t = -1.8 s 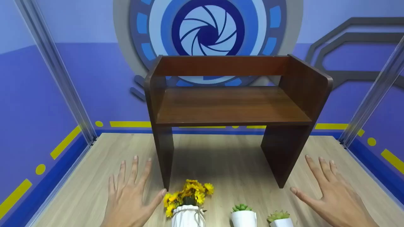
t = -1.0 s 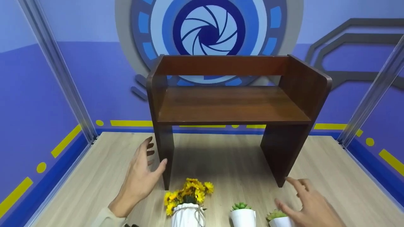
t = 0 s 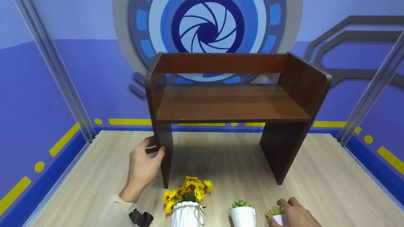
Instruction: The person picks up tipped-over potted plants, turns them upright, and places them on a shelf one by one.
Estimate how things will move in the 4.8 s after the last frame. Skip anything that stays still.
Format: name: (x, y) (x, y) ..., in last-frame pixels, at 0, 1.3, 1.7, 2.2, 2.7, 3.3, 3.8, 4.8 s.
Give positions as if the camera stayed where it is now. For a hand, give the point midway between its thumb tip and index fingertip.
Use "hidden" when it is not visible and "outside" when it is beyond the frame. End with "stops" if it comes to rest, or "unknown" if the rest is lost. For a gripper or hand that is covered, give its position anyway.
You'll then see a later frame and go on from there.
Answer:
light green succulent in square white pot: (277, 217) (281, 209) (282, 205) (284, 197) (284, 190) (285, 180) (286, 170) (290, 150)
right hand: (272, 214) (276, 208) (277, 204) (278, 196) (279, 190) (281, 180) (283, 171) (287, 153)

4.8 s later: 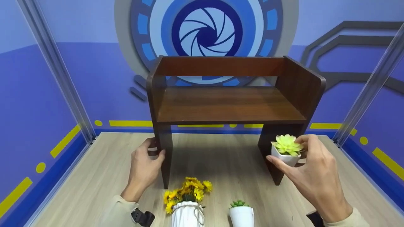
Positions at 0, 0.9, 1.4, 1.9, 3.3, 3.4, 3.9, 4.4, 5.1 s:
light green succulent in square white pot: (287, 151) (288, 128) (284, 111) (279, 99) (268, 90) stops
right hand: (283, 154) (286, 130) (283, 114) (278, 100) (268, 91) (268, 91) (274, 91) (274, 102) (270, 125)

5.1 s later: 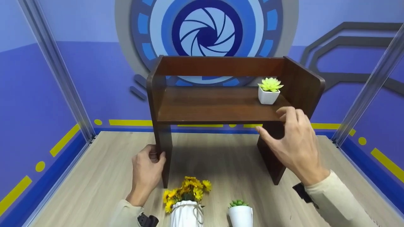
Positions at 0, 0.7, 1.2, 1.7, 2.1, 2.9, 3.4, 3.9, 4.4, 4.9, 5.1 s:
green succulent in round white pot: (241, 214) (241, 214) (241, 214) (241, 214) (241, 214) (238, 211) (239, 209) (239, 205) (241, 194) (242, 186) (243, 183)
right hand: (270, 125) (259, 151) (248, 169) (243, 185) (238, 197) (237, 211) (238, 207) (237, 201) (238, 191) (240, 183) (242, 180)

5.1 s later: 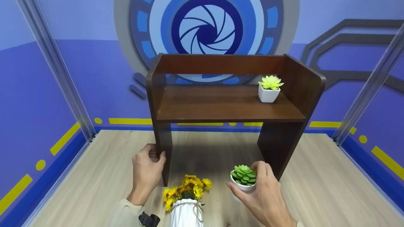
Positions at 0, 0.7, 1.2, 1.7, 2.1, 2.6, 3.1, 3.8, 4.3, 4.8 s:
green succulent in round white pot: (243, 181) (244, 169) (246, 158) (249, 145) (249, 137) (248, 128) (249, 117) (245, 102) (240, 95) (237, 90)
right hand: (242, 179) (242, 168) (244, 157) (248, 144) (248, 137) (247, 126) (249, 114) (245, 100) (240, 92) (237, 87)

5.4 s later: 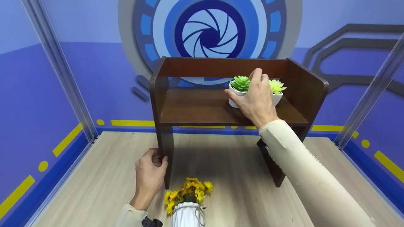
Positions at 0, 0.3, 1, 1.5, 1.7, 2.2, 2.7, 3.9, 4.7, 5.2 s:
left hand: (168, 157) (169, 157) (168, 157) (168, 158) (168, 158) (168, 158) (168, 158) (176, 180) (193, 204) (196, 214)
right hand: (240, 89) (236, 89) (245, 97) (258, 119) (264, 127) (284, 139) (304, 143) (292, 149) stops

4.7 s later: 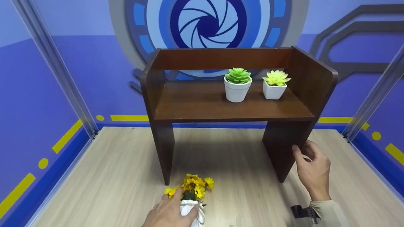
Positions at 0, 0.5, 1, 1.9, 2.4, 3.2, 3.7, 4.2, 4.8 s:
yellow flowers in white ribbed vase: (190, 201) (191, 201) (192, 201) (190, 200) (191, 198) (192, 191) (194, 186) (196, 176) (195, 164)
left hand: (193, 201) (196, 211) (195, 214) (194, 214) (196, 213) (202, 211) (204, 205) (205, 197) (206, 187)

